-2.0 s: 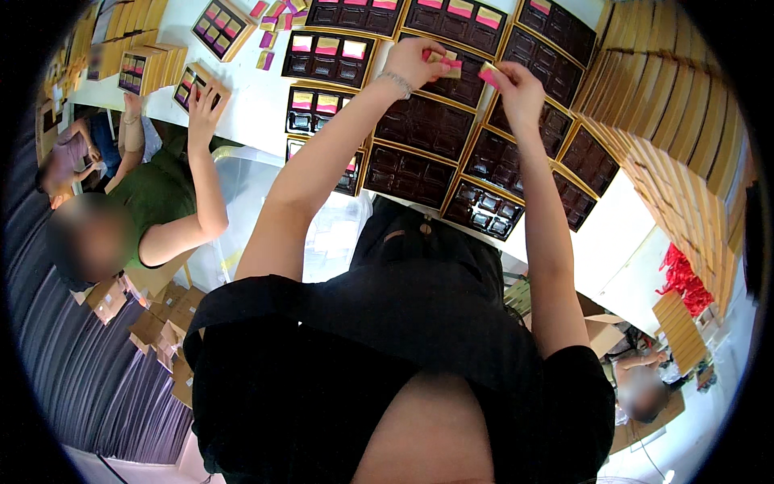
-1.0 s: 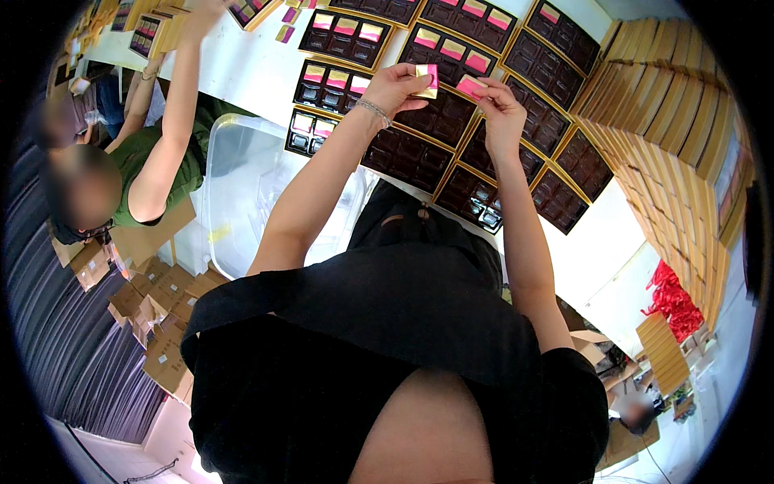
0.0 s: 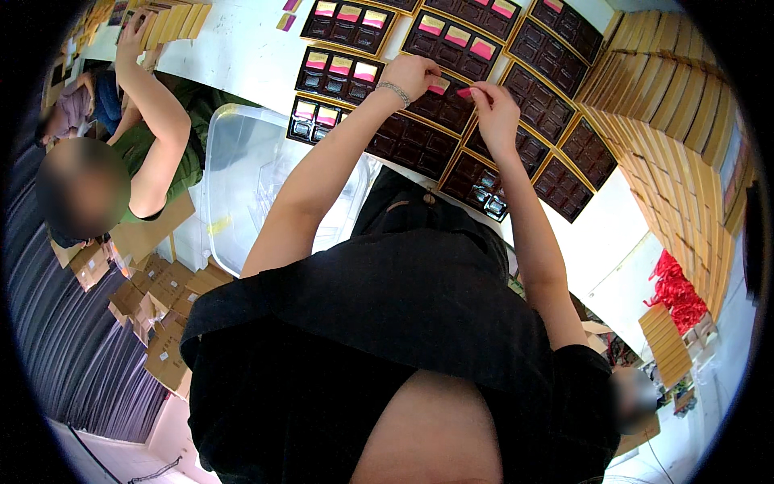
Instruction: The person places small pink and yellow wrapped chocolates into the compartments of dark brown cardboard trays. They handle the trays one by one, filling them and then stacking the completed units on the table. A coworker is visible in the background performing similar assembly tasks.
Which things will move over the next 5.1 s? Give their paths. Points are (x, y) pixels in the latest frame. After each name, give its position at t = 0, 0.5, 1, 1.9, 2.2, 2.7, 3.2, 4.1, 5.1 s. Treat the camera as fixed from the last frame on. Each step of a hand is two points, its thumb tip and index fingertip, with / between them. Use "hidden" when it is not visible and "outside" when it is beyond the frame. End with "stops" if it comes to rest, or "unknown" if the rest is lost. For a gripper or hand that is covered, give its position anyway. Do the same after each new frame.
small bunch of pink and yellow chocolates: (432, 81) (408, 77) stops
pink and yellow wrapped chocolate: hidden hidden hidden hidden hidden hidden hidden outside (597, 29)
left hand: (436, 80)/(435, 73) (407, 75)/(406, 64) (412, 77)/(447, 78) (403, 88)/(417, 79) (408, 98)/(422, 82) (412, 96)/(417, 72) outside outside outside
right hand: (473, 90)/(474, 87) (467, 115)/(458, 92) (485, 51)/(490, 35) (482, 69)/(482, 60) (493, 57)/(495, 47) (470, 83)/(485, 53) (436, 5)/outside outside (593, 30)/(599, 30)

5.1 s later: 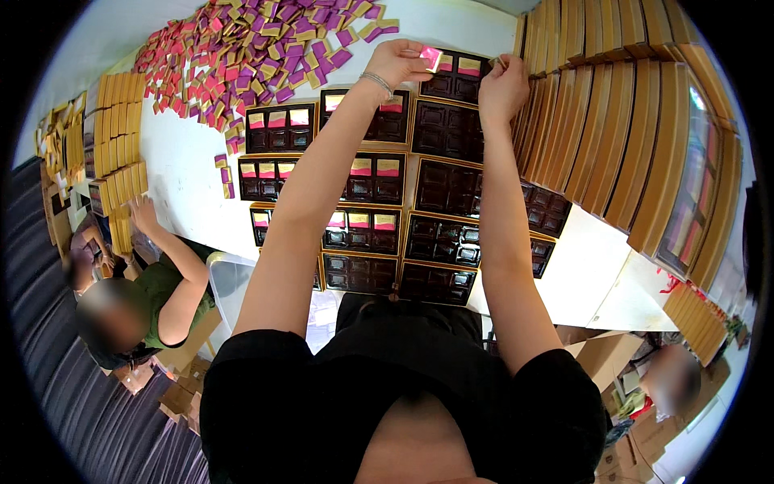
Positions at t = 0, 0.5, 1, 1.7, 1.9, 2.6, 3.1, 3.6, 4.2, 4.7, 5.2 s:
pink and yellow wrapped chocolate: (431, 57) (421, 108) (425, 110) (431, 114) stops
pink and yellow wrapped chocolate: hidden hidden hidden hidden hidden (272, 55) (491, 125) (493, 124) (488, 123) stops
pink and yellow wrapped chocolate: hidden hidden hidden hidden hidden hidden (425, 120) (462, 118) stops
pink and yellow wrapped chocolate: hidden hidden hidden hidden hidden hidden hidden hidden hidden (355, 75) (439, 172)
left hand: (428, 60)/(430, 50) (424, 118)/(430, 111) (446, 147)/(445, 117) (258, 81)/(253, 75) (238, 71)/(225, 54) (238, 88)/(236, 81) (424, 117)/(425, 102) (453, 109)/(471, 105) (449, 139)/(461, 119) (352, 74)/(355, 65) (439, 157)/(438, 152)
right hand: (498, 64)/(505, 59) (498, 71)/(504, 61) (490, 74)/(501, 62) (476, 59)/(496, 47) (277, 63)/(266, 56) (287, 43)/(285, 40) (496, 126)/(503, 121) (496, 126)/(504, 123) (476, 154)/(487, 127) (462, 137)/(467, 119) (467, 198)/(471, 181)

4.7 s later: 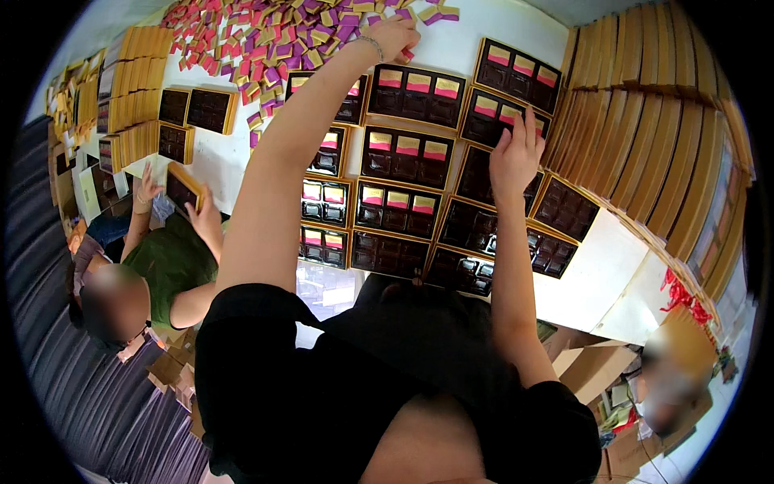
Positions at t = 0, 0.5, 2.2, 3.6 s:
pink and yellow wrapped chocolate: (405, 54) (483, 159) hidden (479, 157)
small bunch of pink and yellow chocolates: hidden hidden (274, 49) (438, 140)
left hand: (400, 53)/(405, 45) (482, 147)/(483, 142) (282, 57)/(275, 39) (443, 143)/(442, 134)
right hand: (508, 131)/(516, 115) (505, 191)/(512, 175) (301, 35)/(292, 27) (533, 168)/(535, 164)

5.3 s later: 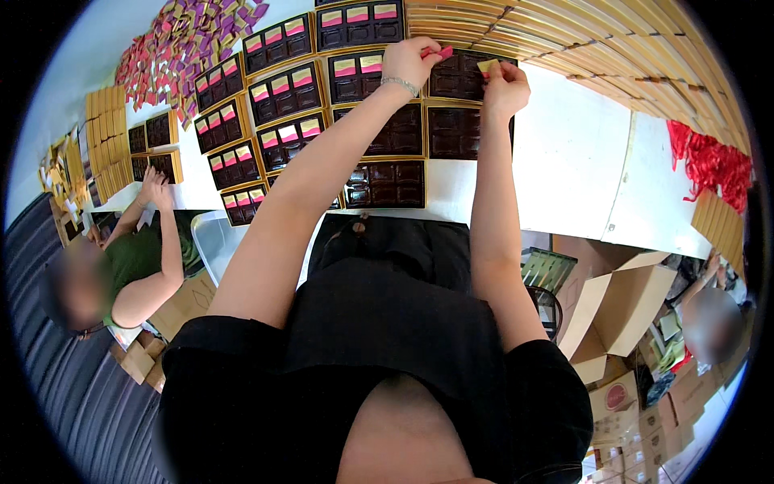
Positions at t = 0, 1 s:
pink and yellow wrapped chocolate: (489, 68) (472, 63)
right hand: (491, 63)/(495, 65) (477, 75)/(482, 67)

